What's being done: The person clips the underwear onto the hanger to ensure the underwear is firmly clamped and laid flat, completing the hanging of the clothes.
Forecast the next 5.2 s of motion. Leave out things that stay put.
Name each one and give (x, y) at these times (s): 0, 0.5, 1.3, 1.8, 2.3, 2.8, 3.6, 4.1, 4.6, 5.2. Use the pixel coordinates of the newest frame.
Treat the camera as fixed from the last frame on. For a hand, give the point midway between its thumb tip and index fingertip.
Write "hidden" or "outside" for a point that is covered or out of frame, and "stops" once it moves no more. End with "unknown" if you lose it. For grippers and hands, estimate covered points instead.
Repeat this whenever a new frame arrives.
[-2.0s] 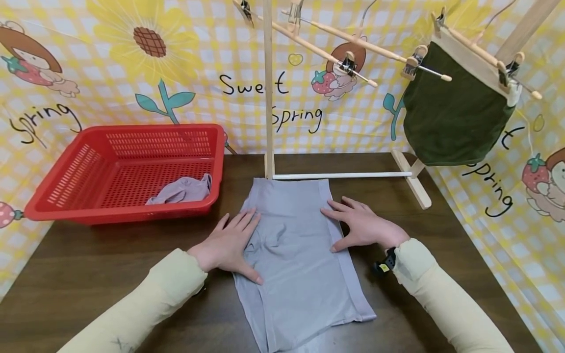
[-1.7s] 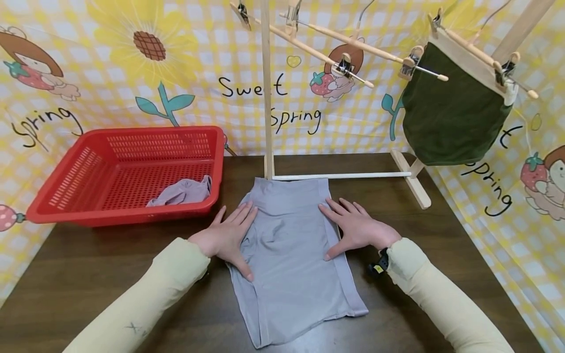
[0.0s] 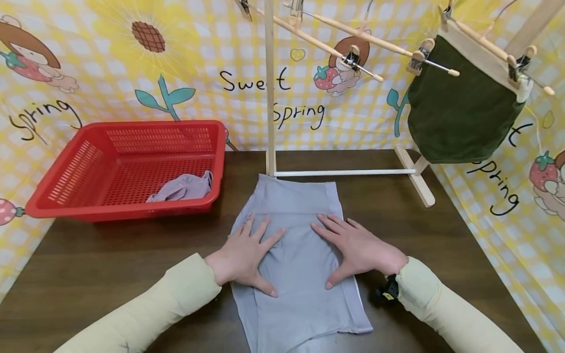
left hand: (273, 258) (268, 241) (260, 237) (259, 237) (269, 238) (275, 204) (261, 187) (263, 132) (262, 93) (264, 95)
right hand: (308, 253) (323, 227) (326, 228) (336, 227) (316, 218) (304, 208) (307, 203) (311, 203) (314, 201) (328, 164)

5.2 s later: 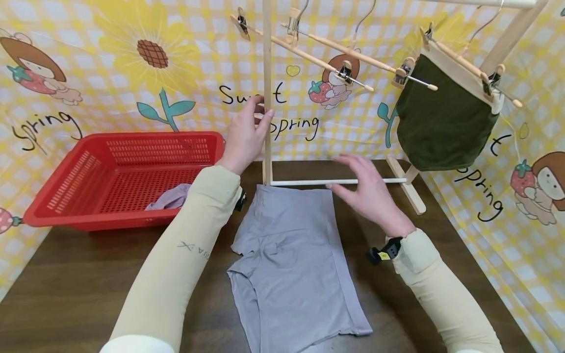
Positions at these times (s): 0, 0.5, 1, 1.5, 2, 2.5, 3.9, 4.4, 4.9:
wooden clip hanger: (354, 53) (354, 53) (354, 53) (353, 54) (361, 40) (374, 43) (380, 126) (361, 160) (351, 200)
right hand: (323, 171) (392, 88) (381, 50) (366, 66) (375, 57) (388, 63) (387, 152) (369, 182) (360, 218)

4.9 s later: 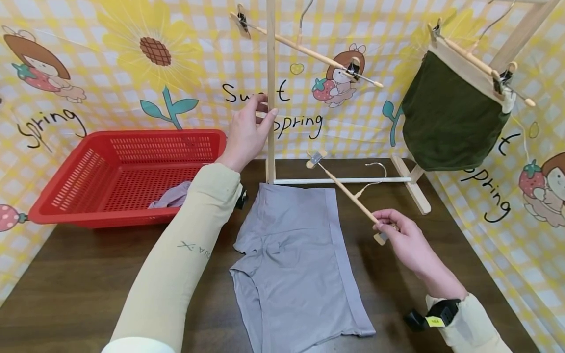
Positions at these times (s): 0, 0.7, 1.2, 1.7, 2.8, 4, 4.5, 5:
wooden clip hanger: (355, 199) (354, 220) (355, 233) (357, 233) (350, 243) stops
left hand: (265, 105) (265, 105) (264, 105) (265, 106) (265, 105) (272, 142) (299, 184) (309, 198)
right hand: (364, 217) (358, 243) (358, 252) (359, 253) (347, 268) (346, 206) (334, 197) (323, 195)

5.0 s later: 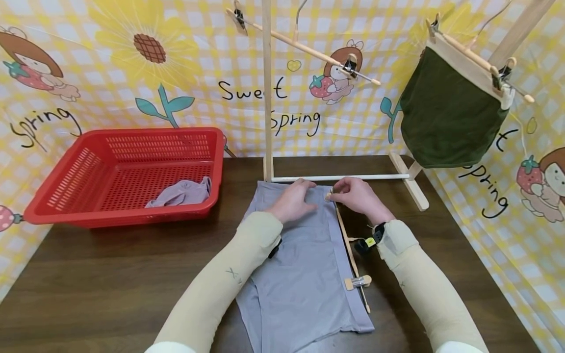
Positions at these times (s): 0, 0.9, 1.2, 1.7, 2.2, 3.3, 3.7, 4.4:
left hand: (307, 196) (306, 198) (306, 199) (306, 198) (308, 197) (312, 190) (315, 191) (308, 182)
right hand: (321, 193) (319, 192) (321, 196) (329, 189) (332, 201) (337, 196) (338, 193) (333, 189)

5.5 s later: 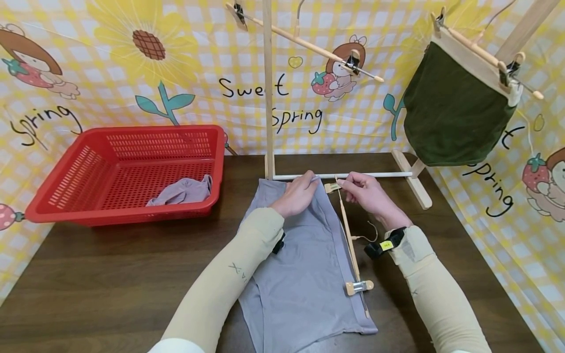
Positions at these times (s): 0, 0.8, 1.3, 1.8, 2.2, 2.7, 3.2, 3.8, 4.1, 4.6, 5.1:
left hand: (307, 182) (311, 181) (310, 181) (281, 190) (262, 181) (258, 174) (256, 180) (268, 177) (279, 185) (290, 211) (301, 241)
right hand: (333, 186) (325, 188) (324, 187) (333, 185) (336, 186) (333, 187) (333, 187) (342, 183) (345, 186) (349, 194) (351, 212)

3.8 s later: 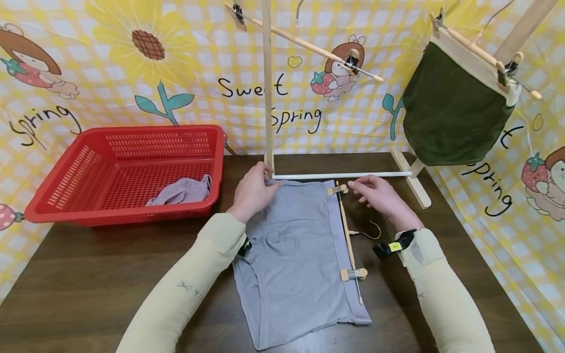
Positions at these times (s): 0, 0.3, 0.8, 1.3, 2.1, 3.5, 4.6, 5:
left hand: (267, 177) (278, 184) (289, 211) (301, 241) (310, 274) (312, 282) (330, 297) (329, 296)
right hand: (342, 183) (345, 185) (349, 194) (350, 212) (344, 252) (353, 272) (362, 268) (368, 275)

